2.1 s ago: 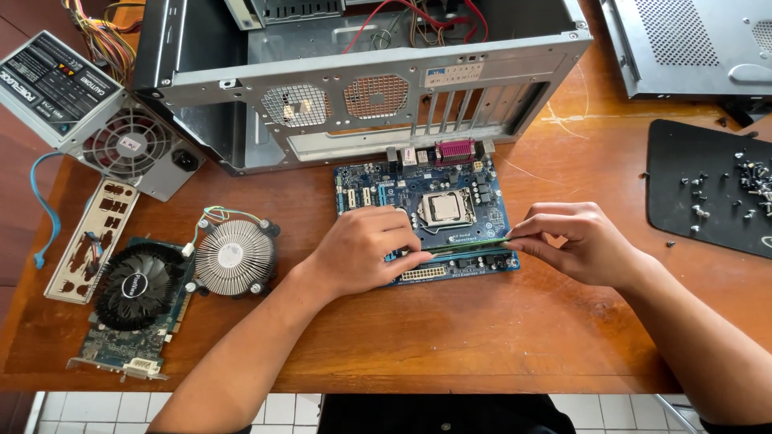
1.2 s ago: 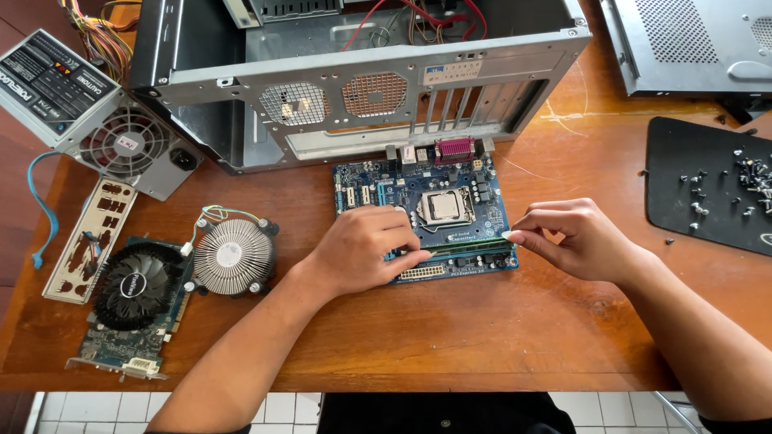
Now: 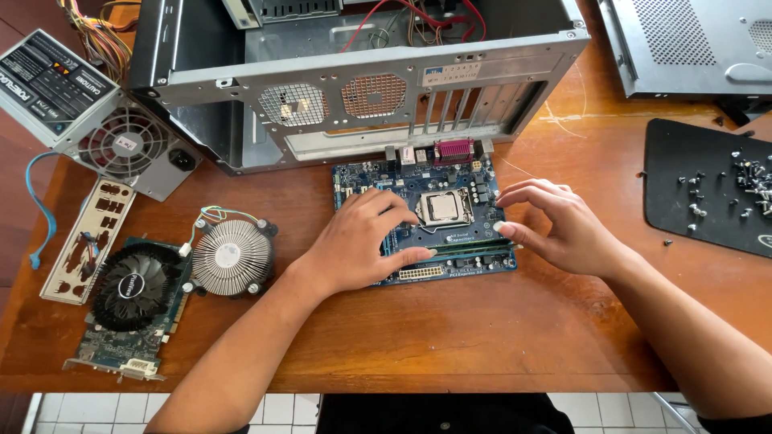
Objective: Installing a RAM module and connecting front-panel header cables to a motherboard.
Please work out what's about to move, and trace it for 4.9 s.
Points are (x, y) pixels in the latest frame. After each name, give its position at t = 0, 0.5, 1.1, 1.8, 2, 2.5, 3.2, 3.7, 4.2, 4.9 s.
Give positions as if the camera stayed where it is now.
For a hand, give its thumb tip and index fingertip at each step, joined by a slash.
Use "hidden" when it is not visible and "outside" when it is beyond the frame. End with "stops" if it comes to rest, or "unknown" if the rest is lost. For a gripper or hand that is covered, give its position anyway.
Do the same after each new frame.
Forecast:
left hand: (428, 253)/(414, 227) (428, 255)/(406, 205) (424, 256)/(401, 208) (428, 259)/(400, 202) (430, 261)/(404, 206) (429, 262)/(410, 212) (427, 262)/(412, 213) (426, 260)/(412, 212) (427, 257)/(414, 209) (428, 232)/(388, 243)
right hand: (499, 230)/(498, 207) (493, 248)/(491, 234) (486, 260)/(491, 225) (492, 260)/(497, 221) (494, 262)/(496, 224) (493, 261)/(497, 226) (496, 256)/(503, 225) (495, 257)/(503, 229) (501, 259)/(508, 233) (518, 225)/(542, 237)

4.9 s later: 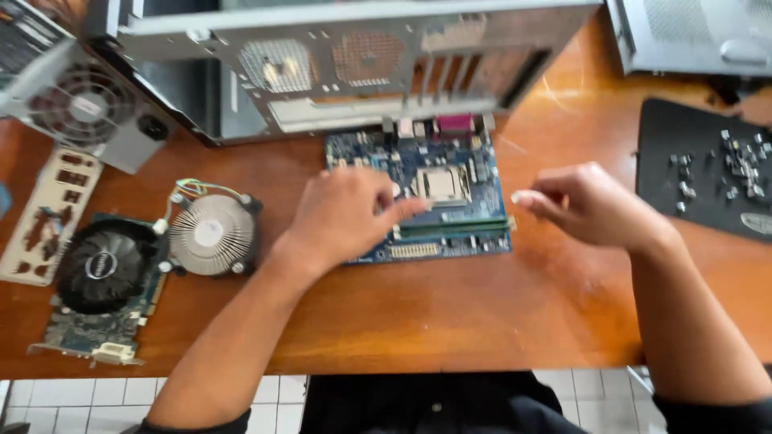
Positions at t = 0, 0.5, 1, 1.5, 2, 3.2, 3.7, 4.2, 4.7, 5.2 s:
left hand: (430, 202)/(385, 214) (431, 218)/(377, 245) (420, 196)/(370, 240) (428, 218)/(383, 246) (428, 224)/(387, 245) (413, 214)/(390, 224) (369, 160)/(369, 134) (375, 155)/(352, 127) stops
right hand: (520, 197)/(542, 210) (500, 217)/(526, 242) (514, 201)/(534, 229) (506, 211)/(525, 234) (503, 207)/(525, 231) (504, 234)/(522, 223) (508, 225)/(523, 216) (507, 232)/(511, 216) (509, 227)/(513, 217) (513, 230)/(520, 222)

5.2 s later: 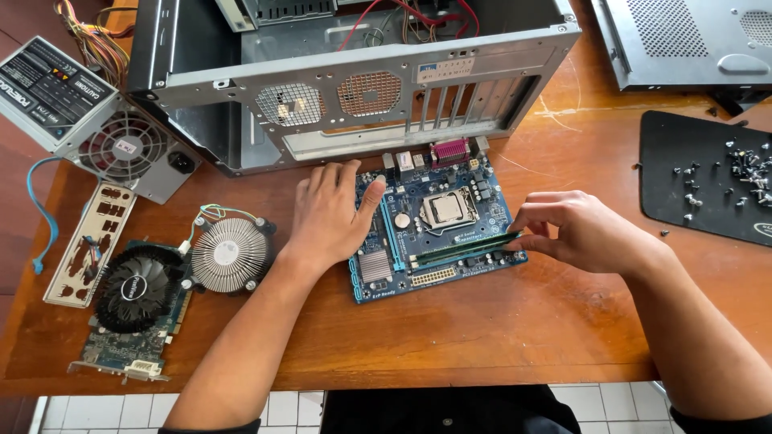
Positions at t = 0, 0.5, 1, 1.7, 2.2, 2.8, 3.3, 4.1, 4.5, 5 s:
blue motherboard: (429, 219) (433, 224) (435, 231) (440, 237) (466, 249) stops
green RAM module: (467, 247) (473, 247) (481, 248) (490, 247) (523, 237) (523, 233) (523, 233) (518, 227) (508, 222) (504, 215)
left hand: (380, 183)/(355, 163) (391, 201)/(383, 151) (406, 203)/(376, 155) (391, 198)/(382, 179) (418, 237)/(398, 230) (424, 265)/(404, 217) (419, 257)/(417, 210) (418, 263)/(421, 224) (408, 274)/(408, 242) (417, 283)/(413, 234)
right hand: (512, 250)/(520, 242) (517, 244)/(515, 235) (517, 249)/(517, 225) (520, 233)/(519, 225) (535, 196)/(540, 193) (532, 212)/(538, 155) (512, 290)/(517, 162) (516, 281)/(512, 173) (512, 281)/(502, 179) (515, 253)/(506, 163)

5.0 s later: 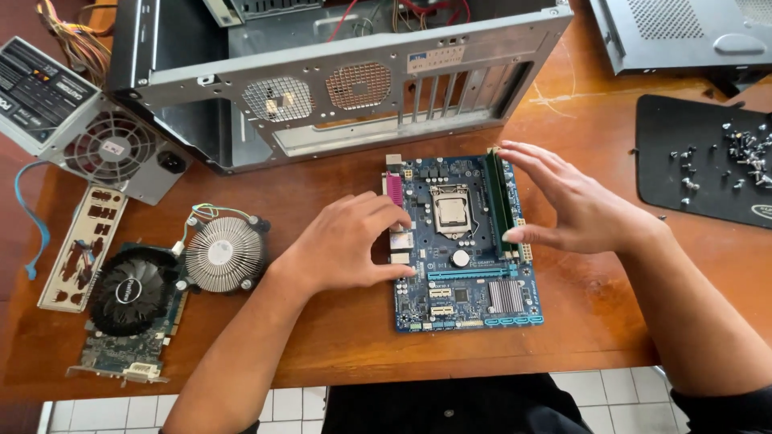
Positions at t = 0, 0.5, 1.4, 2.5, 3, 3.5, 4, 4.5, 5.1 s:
blue motherboard: (462, 244) (458, 243) (452, 244) (452, 238) (453, 237) (454, 238) (451, 246) (448, 250) (466, 252)
green RAM module: (499, 204) (499, 204) (497, 211) (497, 256) stops
left hand: (413, 275)/(408, 226) (425, 272)/(408, 231) (415, 258)/(403, 224) (403, 215)/(384, 180) (399, 212)/(381, 177) (401, 215)/(381, 177) (409, 230)/(386, 181) (401, 253)/(395, 207) (411, 251)/(412, 215)
right hand: (512, 242)/(500, 151) (512, 214)/(509, 152) (510, 225)/(508, 156) (512, 217)/(523, 210) (510, 214)/(525, 207) (519, 200)/(532, 198) (521, 196)/(532, 193) (520, 193)/(538, 172) (510, 190)/(544, 187)

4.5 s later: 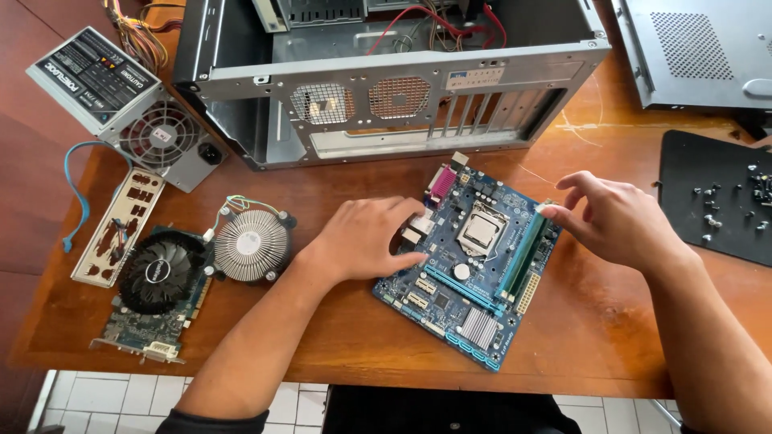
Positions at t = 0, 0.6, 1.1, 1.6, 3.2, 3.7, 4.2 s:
blue motherboard: (469, 262) (486, 266) (571, 246) (597, 232) (604, 235) (614, 235) (614, 235)
left hand: (425, 259)/(422, 215) (434, 259)/(438, 224) (513, 259)/(507, 221) (546, 250)/(534, 213) (557, 250)/(554, 209) (493, 290)/(488, 240) (131, 224)/(111, 235)
right hand: (545, 213)/(563, 194) (535, 209)/(568, 210) (634, 138)/(628, 162) (663, 129)/(651, 154) unknown

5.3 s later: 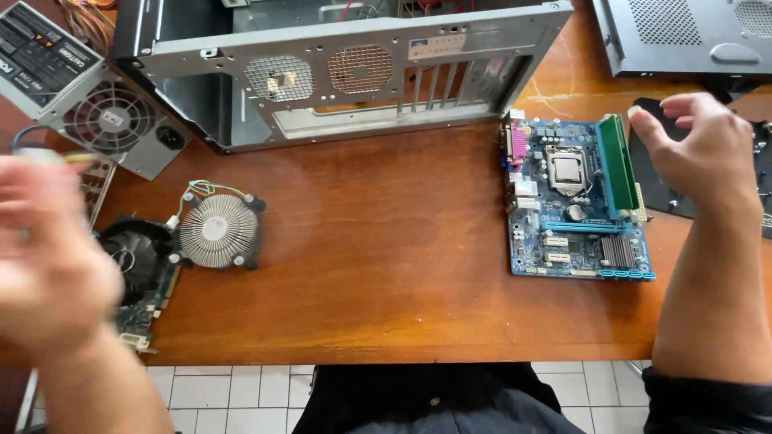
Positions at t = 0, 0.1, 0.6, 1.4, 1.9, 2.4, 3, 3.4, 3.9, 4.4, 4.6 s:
blue motherboard: (575, 199) (575, 199) (575, 199) (544, 204) (547, 200) (544, 199) (545, 200) (548, 197) stops
small black buzzer with header wires: (242, 180) (273, 173) (519, 180) (552, 148) (519, 218) (497, 219) (489, 206) (525, 198) (532, 181) (520, 177) (527, 167)
right hand: (635, 113)/(662, 112) (633, 108)/(659, 96) (522, 190)/(519, 189) (559, 156)/(561, 154) (533, 230)/(526, 227) (512, 240)/(503, 233) (507, 227)/(498, 209) (530, 186)/(527, 182) (542, 165)/(530, 172) (520, 196)/(520, 170) (528, 180)/(523, 157)

